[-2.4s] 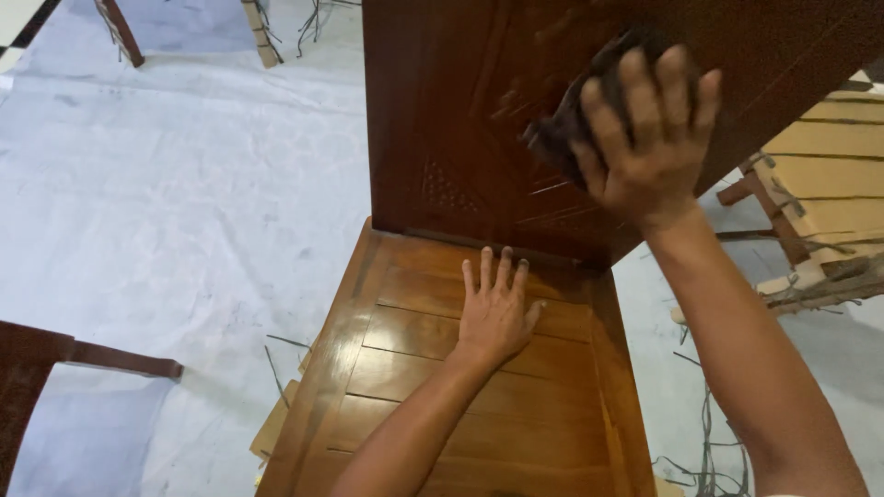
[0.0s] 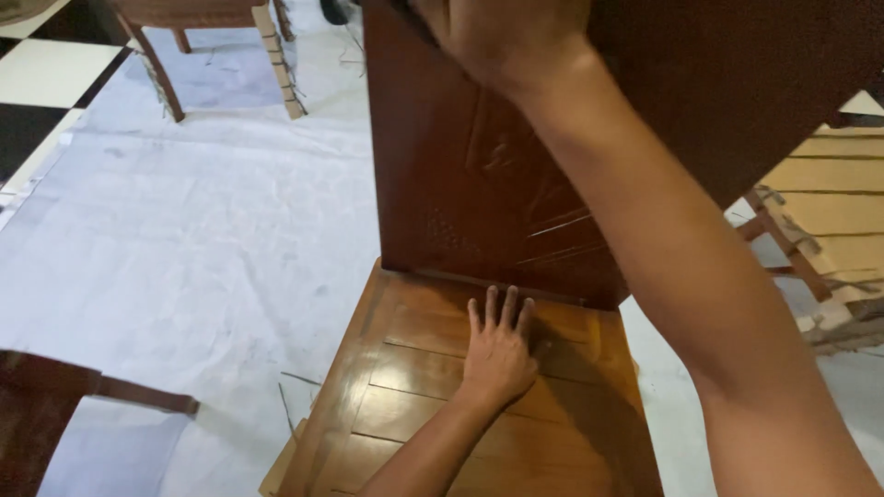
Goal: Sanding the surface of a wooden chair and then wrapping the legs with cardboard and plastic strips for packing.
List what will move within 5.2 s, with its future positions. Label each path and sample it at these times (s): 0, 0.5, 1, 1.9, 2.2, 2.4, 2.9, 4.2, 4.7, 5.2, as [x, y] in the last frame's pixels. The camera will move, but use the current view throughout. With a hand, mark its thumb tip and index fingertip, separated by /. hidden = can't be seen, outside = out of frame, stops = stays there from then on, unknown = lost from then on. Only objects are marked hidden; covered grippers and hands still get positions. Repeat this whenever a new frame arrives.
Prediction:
dark sanding cloth: hidden [472, 154] [535, 146] [651, 130] [566, 225] [552, 193] [431, 250] [616, 363] [463, 359] [429, 406]
left hand: [546, 344]/[526, 297] [549, 340]/[528, 293] [552, 338]/[530, 291] [550, 335]/[528, 290] [551, 336]/[529, 291] [551, 337]/[529, 292] [548, 340]/[540, 296] [425, 388]/[414, 333] [406, 358]/[404, 318] [404, 358]/[401, 320]

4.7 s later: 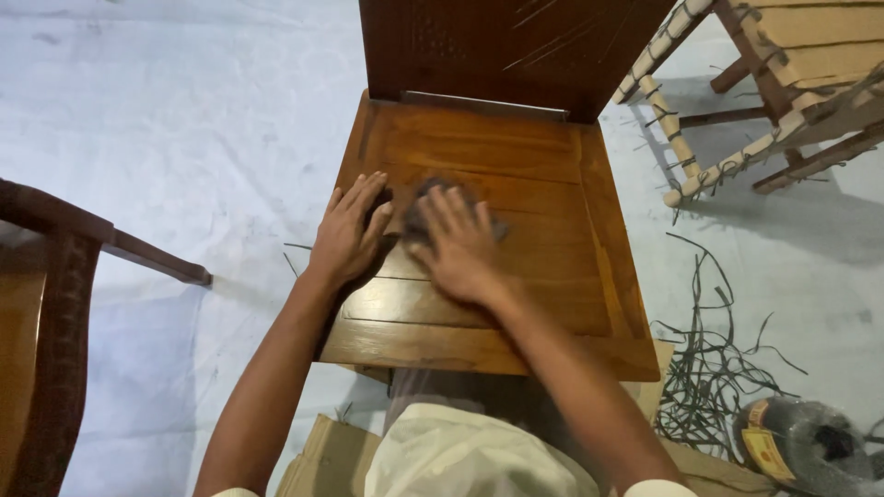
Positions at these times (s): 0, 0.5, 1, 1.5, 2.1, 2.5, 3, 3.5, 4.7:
dark sanding cloth: [445, 214] [417, 255] [581, 186] [444, 152] [368, 194] [445, 214] [610, 259] [613, 256] [494, 229]
left hand: [391, 211]/[384, 177] [389, 210]/[382, 179] [401, 225]/[389, 193] [392, 221]/[372, 189] [365, 196]/[342, 155] [394, 234]/[377, 184] [411, 236]/[399, 189] [420, 224]/[410, 177] [377, 194]/[371, 180]
right hand: [408, 247]/[424, 201] [397, 292]/[395, 246] [560, 207]/[573, 170] [417, 178]/[425, 140] [335, 247]/[322, 195] [439, 245]/[426, 206] [593, 285]/[601, 246] [590, 283]/[594, 243] [471, 259]/[483, 210]

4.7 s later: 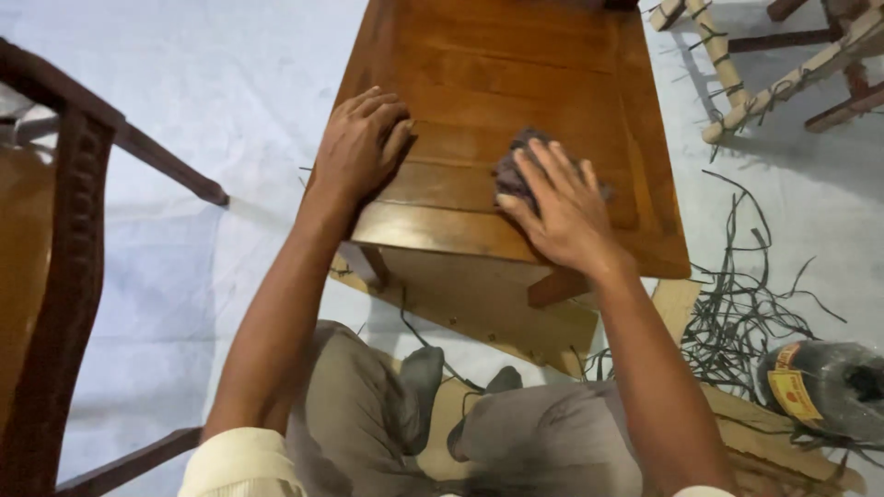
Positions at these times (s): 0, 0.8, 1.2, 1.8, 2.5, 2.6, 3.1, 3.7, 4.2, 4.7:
dark sanding cloth: [532, 173] [419, 181] [510, 207] [646, 217] [528, 188] [490, 185] [393, 170] [504, 206] [569, 273] [507, 252]
left hand: [410, 128]/[404, 114] [397, 152]/[391, 133] [497, 201]/[496, 180] [551, 251]/[568, 204] [457, 230]/[456, 193] [420, 212]/[416, 184] [349, 176]/[335, 145] [454, 202]/[441, 155] [534, 231]/[533, 186] [515, 227]/[515, 186]
right hand: [506, 203]/[520, 153] [392, 236]/[373, 204] [476, 258]/[464, 230] [656, 258]/[664, 201] [524, 230]/[511, 172] [481, 232]/[466, 169] [360, 224]/[343, 194] [514, 248]/[480, 192] [602, 306]/[568, 254] [520, 274]/[503, 234]

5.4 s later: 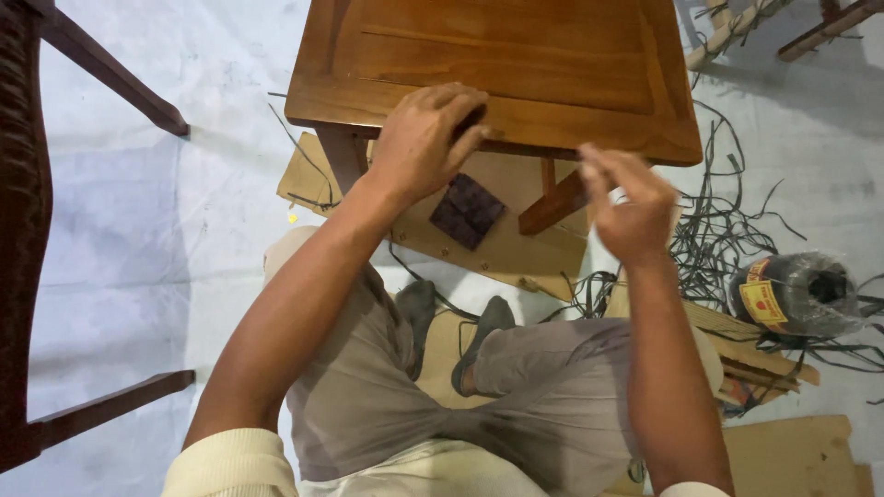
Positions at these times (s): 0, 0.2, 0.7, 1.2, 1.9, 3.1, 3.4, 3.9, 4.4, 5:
carved wooden chair: [495, 62] [491, 59] [489, 48] [485, 46] [490, 46] [449, 35] [450, 21] [449, 15] [450, 6] [483, 25]
large flat cardboard sheet: [490, 193] [490, 193] [490, 193] [490, 193] [448, 138] [441, 120] [466, 113] [469, 118] [464, 112] [470, 120]
left hand: [487, 135]/[481, 99] [454, 103]/[446, 80] [345, 35]/[303, 5] [343, 6]/outside [344, 4]/[324, 8] unknown
right hand: [588, 164]/[586, 152] [657, 120]/[668, 107] [649, 105]/[669, 89] [653, 81]/[657, 65] [651, 79]/[653, 63] [607, 34]/[586, 46] [609, 26]/[581, 39] [613, 32]/[584, 45] [615, 27]/[584, 44] [590, 63]/[571, 74]

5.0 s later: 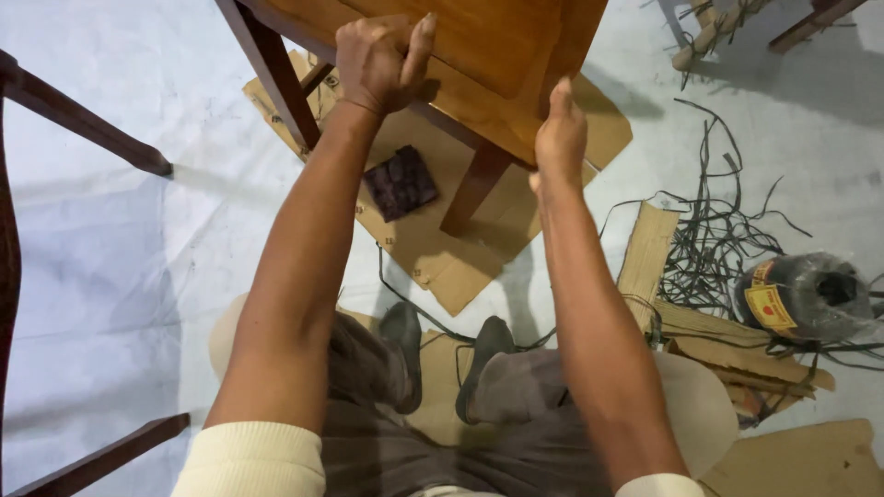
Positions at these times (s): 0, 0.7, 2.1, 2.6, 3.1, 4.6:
carved wooden chair: [449, 48] [450, 64] [437, 86] stops
folded cardboard strip: [645, 269] [645, 269] [636, 271] [620, 281] [644, 312] [531, 207]
left hand: [429, 22]/[404, 60] [402, 62]/[401, 59] [496, 329]/[500, 324] [495, 327]/[499, 322] [560, 311]/[563, 292] [518, 261]/[507, 244]
right hand: [566, 81]/[548, 92] [552, 114]/[525, 140] [582, 322]/[584, 323] [573, 322]/[577, 319] [548, 327]/[549, 318] [591, 328]/[591, 352]

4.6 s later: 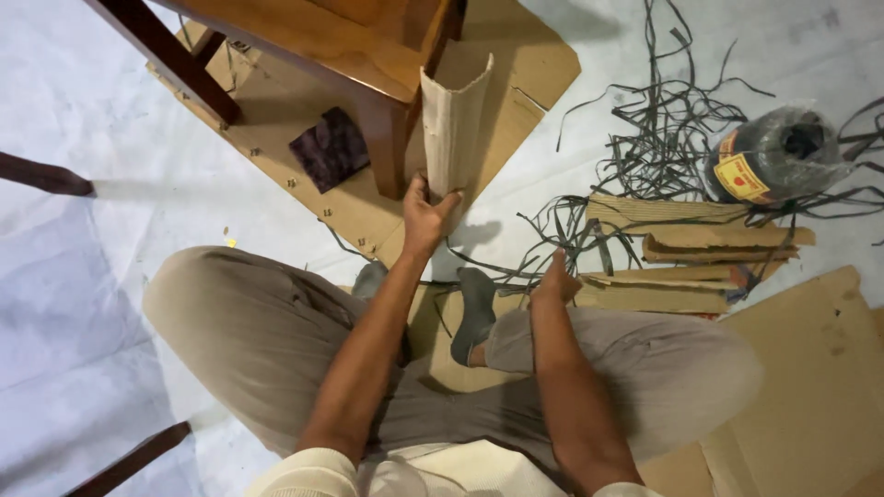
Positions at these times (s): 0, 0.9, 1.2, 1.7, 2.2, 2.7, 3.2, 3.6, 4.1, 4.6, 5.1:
folded cardboard strip: [452, 131] [394, 159] [367, 159] [349, 136] [348, 127] [352, 133] [357, 148] [364, 168] stops
left hand: [460, 192]/[445, 178] [404, 206]/[393, 191] [385, 195]/[368, 176] [365, 168]/[330, 132] [364, 161]/[331, 126] [371, 170]/[333, 138] [380, 194]/[338, 176] [415, 220]/[403, 209] [469, 254]/[461, 226] [483, 282]/[480, 235] [487, 281]/[489, 233]
right hand: [564, 245]/[572, 270] [404, 198]/[419, 149] [379, 189]/[397, 143] [370, 155]/[380, 130] [370, 153]/[395, 115] [365, 153]/[383, 120] [377, 174]/[407, 139] [412, 188]/[432, 175] [524, 191]/[537, 182] [586, 194]/[630, 172] [606, 154]/[650, 135]

